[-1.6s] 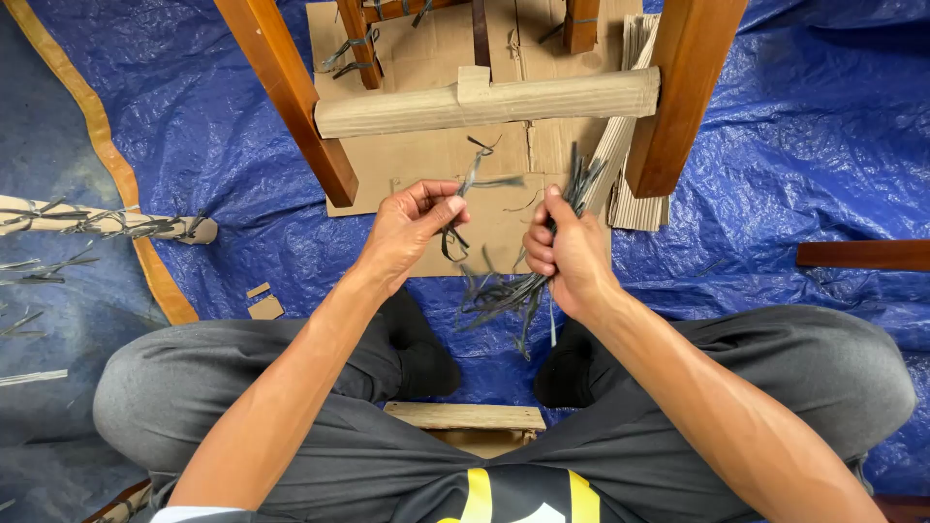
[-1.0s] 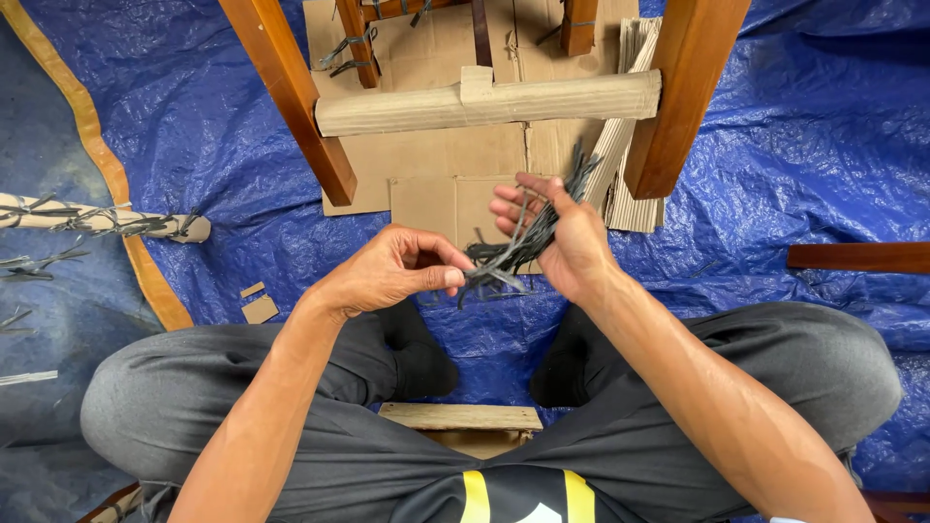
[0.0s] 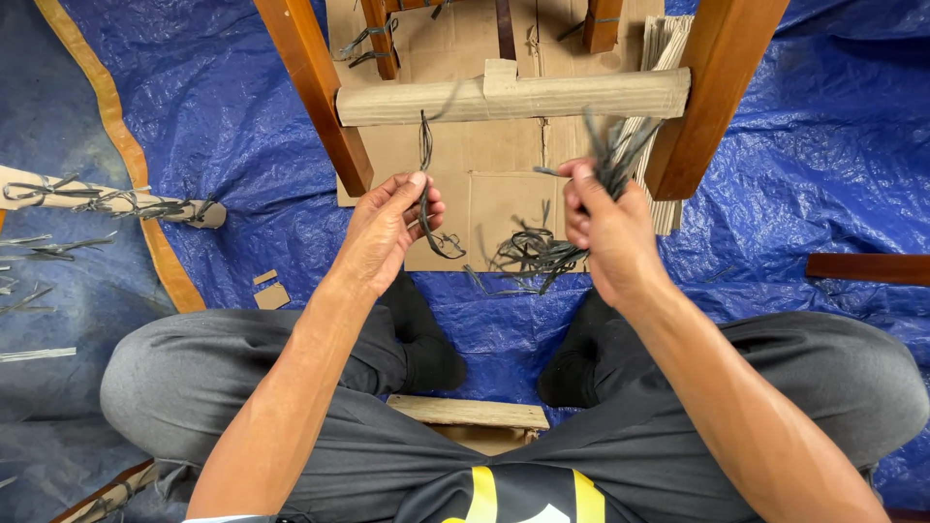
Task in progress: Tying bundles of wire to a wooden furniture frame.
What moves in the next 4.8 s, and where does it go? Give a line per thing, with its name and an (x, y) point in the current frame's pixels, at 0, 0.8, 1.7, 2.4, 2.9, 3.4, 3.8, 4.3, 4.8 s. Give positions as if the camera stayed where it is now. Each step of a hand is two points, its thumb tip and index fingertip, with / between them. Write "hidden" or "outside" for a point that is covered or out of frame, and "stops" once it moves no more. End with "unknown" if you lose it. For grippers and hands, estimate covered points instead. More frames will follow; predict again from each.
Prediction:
bundle of grey ties: (584, 218) (590, 194) (650, 202) (658, 201) (641, 198) (620, 206) (696, 232) (684, 221) (632, 205)
looped grey tie strip: (424, 189) (515, 192) hidden hidden hidden hidden hidden hidden hidden
thin dark tie scrap: hidden hidden (465, 236) (465, 236) (465, 236) (465, 236) (465, 236) (465, 236) (414, 245)
left hand: (421, 177)/(430, 183) (512, 191)/(515, 192) (466, 256)/(464, 240) (482, 271)/(482, 264) (594, 240)/(608, 216) (606, 192)/(556, 102) (567, 295)/(570, 249) (498, 259)/(466, 236) (303, 236)/(256, 248)
right hand: (585, 164)/(563, 169) (611, 150)/(576, 197) (673, 118)/(644, 146) (688, 111)/(657, 137) (646, 143)/(615, 169) (626, 147)/(597, 174) (717, 131)/(700, 158) (702, 125)/(686, 154) (631, 114)/(625, 141)

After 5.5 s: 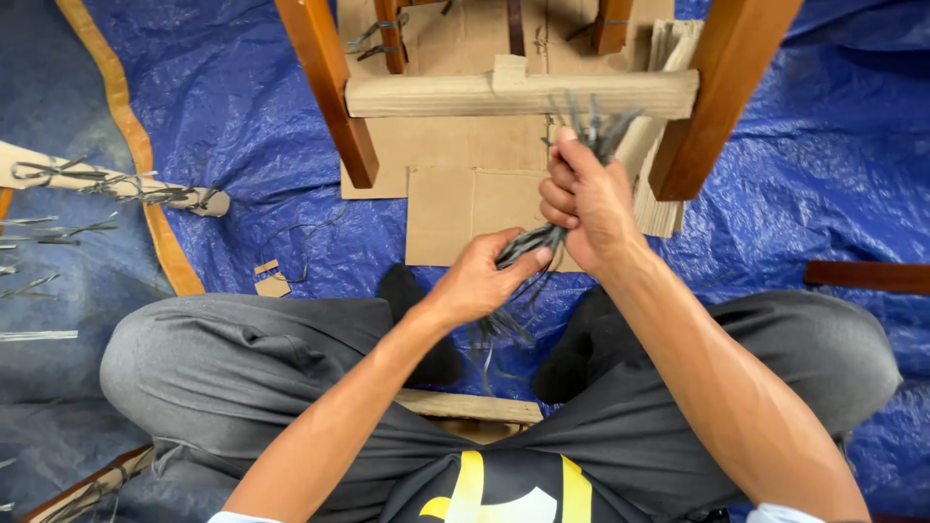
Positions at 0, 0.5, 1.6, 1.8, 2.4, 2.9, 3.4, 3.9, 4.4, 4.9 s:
bundle of grey ties: (555, 230) (528, 233) (493, 255) (496, 239) (496, 245) stops
single grey tie strip: hidden hidden hidden hidden hidden (525, 247) (506, 255) (504, 153) (501, 138) (497, 108)
left hand: (548, 258)/(537, 269) (527, 259)/(520, 272) (447, 250)/(450, 225) (449, 249)/(449, 209) (484, 252)/(478, 244) (505, 257)/(500, 254) (478, 251)/(481, 251) (482, 128)/(493, 91) (488, 134)/(492, 107) (489, 110)/(490, 107)
right hand: (567, 131)/(558, 158) (571, 154)/(562, 172) (563, 244)/(574, 252) (567, 250)/(587, 252) (545, 267)/(546, 266) (539, 276)/(549, 255) (532, 261)/(528, 275) (524, 174)/(513, 175) (508, 129)/(507, 138) (506, 118)/(511, 146)

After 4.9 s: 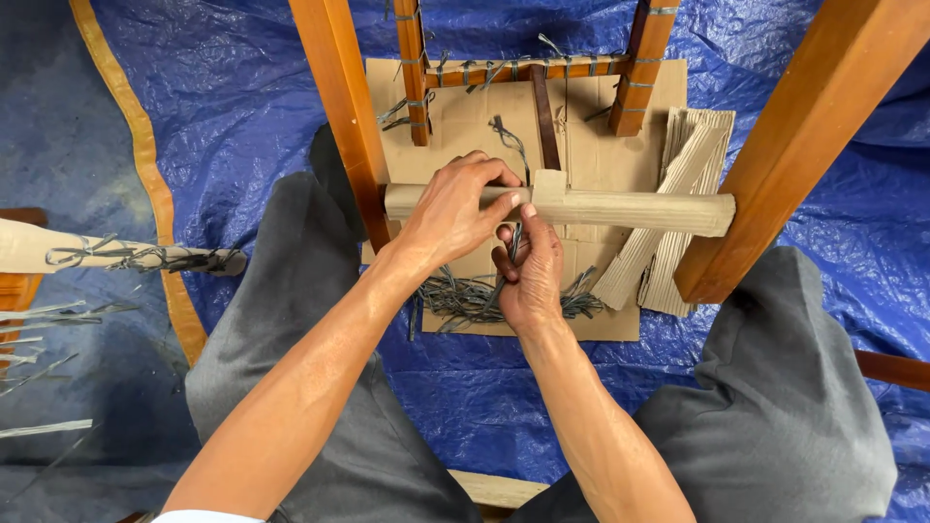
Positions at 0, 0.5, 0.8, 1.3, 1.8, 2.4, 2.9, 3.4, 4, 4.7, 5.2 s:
single grey tie strip: (522, 196) (518, 207) (521, 208) (513, 212) (509, 177) (517, 204) (516, 205) (511, 202) (502, 213) (497, 201) (501, 194)
left hand: (514, 200)/(514, 195) (514, 184)/(512, 180) (522, 183)/(516, 194) (524, 181)/(509, 189) (505, 203)/(507, 202) (514, 176)/(504, 182) (522, 165)/(503, 169) (508, 221)/(500, 224) (508, 222)/(504, 228) (492, 197)/(485, 211) (499, 203)/(494, 208)
right hand: (529, 205)/(532, 232) (529, 212)/(534, 236) (532, 213)/(529, 229) (520, 246)/(500, 258) (508, 119)/(518, 147) (506, 249)/(532, 203) (516, 245)/(502, 268) (523, 256)/(515, 261) (516, 199)/(512, 206) (519, 208)/(512, 213) (512, 193)/(517, 211)

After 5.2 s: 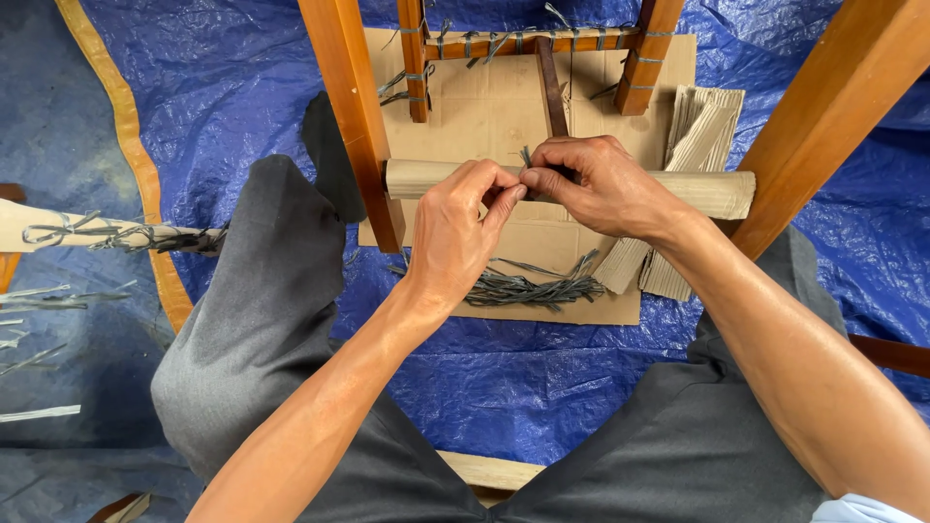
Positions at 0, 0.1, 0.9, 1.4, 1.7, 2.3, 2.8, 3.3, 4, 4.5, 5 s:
single grey tie strip: hidden hidden hidden hidden hidden hidden hidden (528, 270) (565, 270) (531, 287) (492, 209)
left hand: (522, 186)/(517, 192) (525, 191)/(520, 201) (516, 178)/(522, 157) (519, 181)/(525, 179) (507, 194)/(508, 192) (511, 213)/(506, 217) (483, 180)/(480, 182) (486, 268)/(492, 262) (527, 271)/(533, 270) (489, 200)/(498, 198) (508, 154)/(483, 177)
right hand: (533, 176)/(537, 195) (536, 175)/(539, 196) (540, 163)/(542, 175) (538, 167)/(538, 182) (553, 150)/(552, 158) (554, 134)/(557, 129) (566, 155)/(573, 159) (552, 213)/(563, 223) (607, 173)/(614, 182) (527, 261)/(511, 288) (502, 196)/(484, 200)

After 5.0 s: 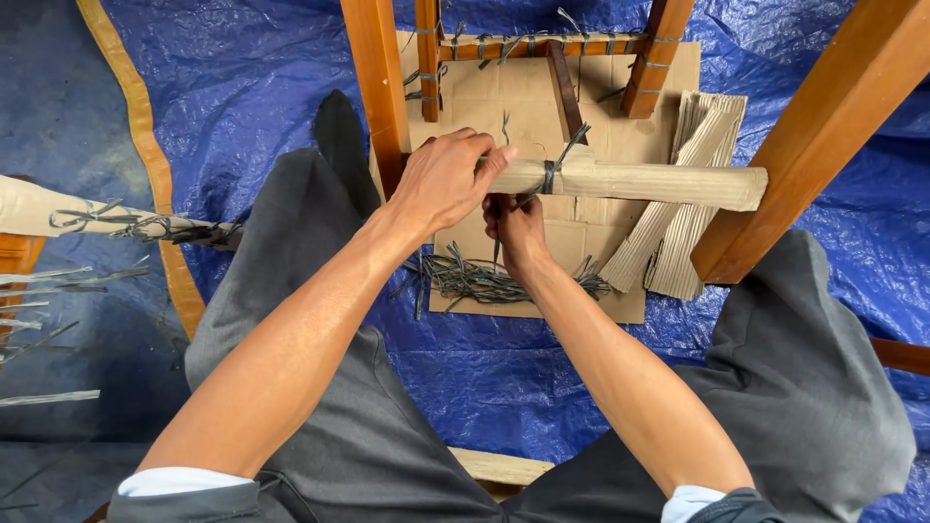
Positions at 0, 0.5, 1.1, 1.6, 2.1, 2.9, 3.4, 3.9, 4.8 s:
single grey tie strip: (501, 189) (493, 161) (482, 225) (481, 164) (472, 176) (475, 176) (465, 179) (459, 160) (472, 119)
left hand: (512, 146)/(486, 170) (499, 141)/(495, 154) (506, 145)/(501, 146) (499, 160)/(491, 159) (500, 155)/(485, 151) (497, 137)/(488, 147) (488, 187)/(486, 189) (482, 187)/(483, 188) (488, 204)/(494, 210)
right hand: (503, 192)/(486, 196) (497, 175)/(481, 207) (509, 237)/(490, 254) (496, 100)/(506, 134) (535, 51)/(534, 51) (482, 227)/(464, 242) (473, 253)/(468, 270) (509, 165)/(495, 165) (515, 82)/(519, 82)

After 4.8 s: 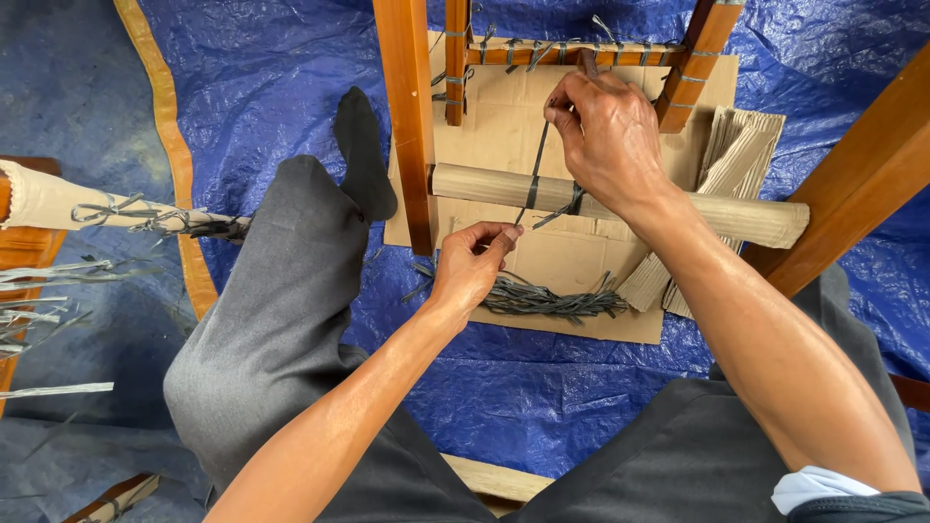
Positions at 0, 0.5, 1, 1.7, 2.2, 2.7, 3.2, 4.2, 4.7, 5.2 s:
single grey tie strip: (533, 189) (524, 202) (518, 208) (520, 202) (526, 199) (529, 194) (529, 195) (531, 200) (535, 198) (536, 192)
left hand: (517, 234)/(523, 239) (497, 215)/(499, 220) (512, 190)/(520, 195) (514, 190)/(523, 228) (516, 189)/(522, 200) (488, 209)/(495, 218) (501, 221)/(510, 230) (523, 182)/(533, 191) (525, 185)/(525, 198) (527, 190)/(523, 198)
right hand: (556, 111)/(561, 111) (519, 172)/(523, 176) (527, 205)/(528, 219) (536, 196)/(542, 207) (546, 184)/(548, 193) (559, 158)/(568, 163) (555, 214)/(545, 212) (535, 211)/(532, 215) (545, 193)/(548, 197) (540, 192)/(541, 194)

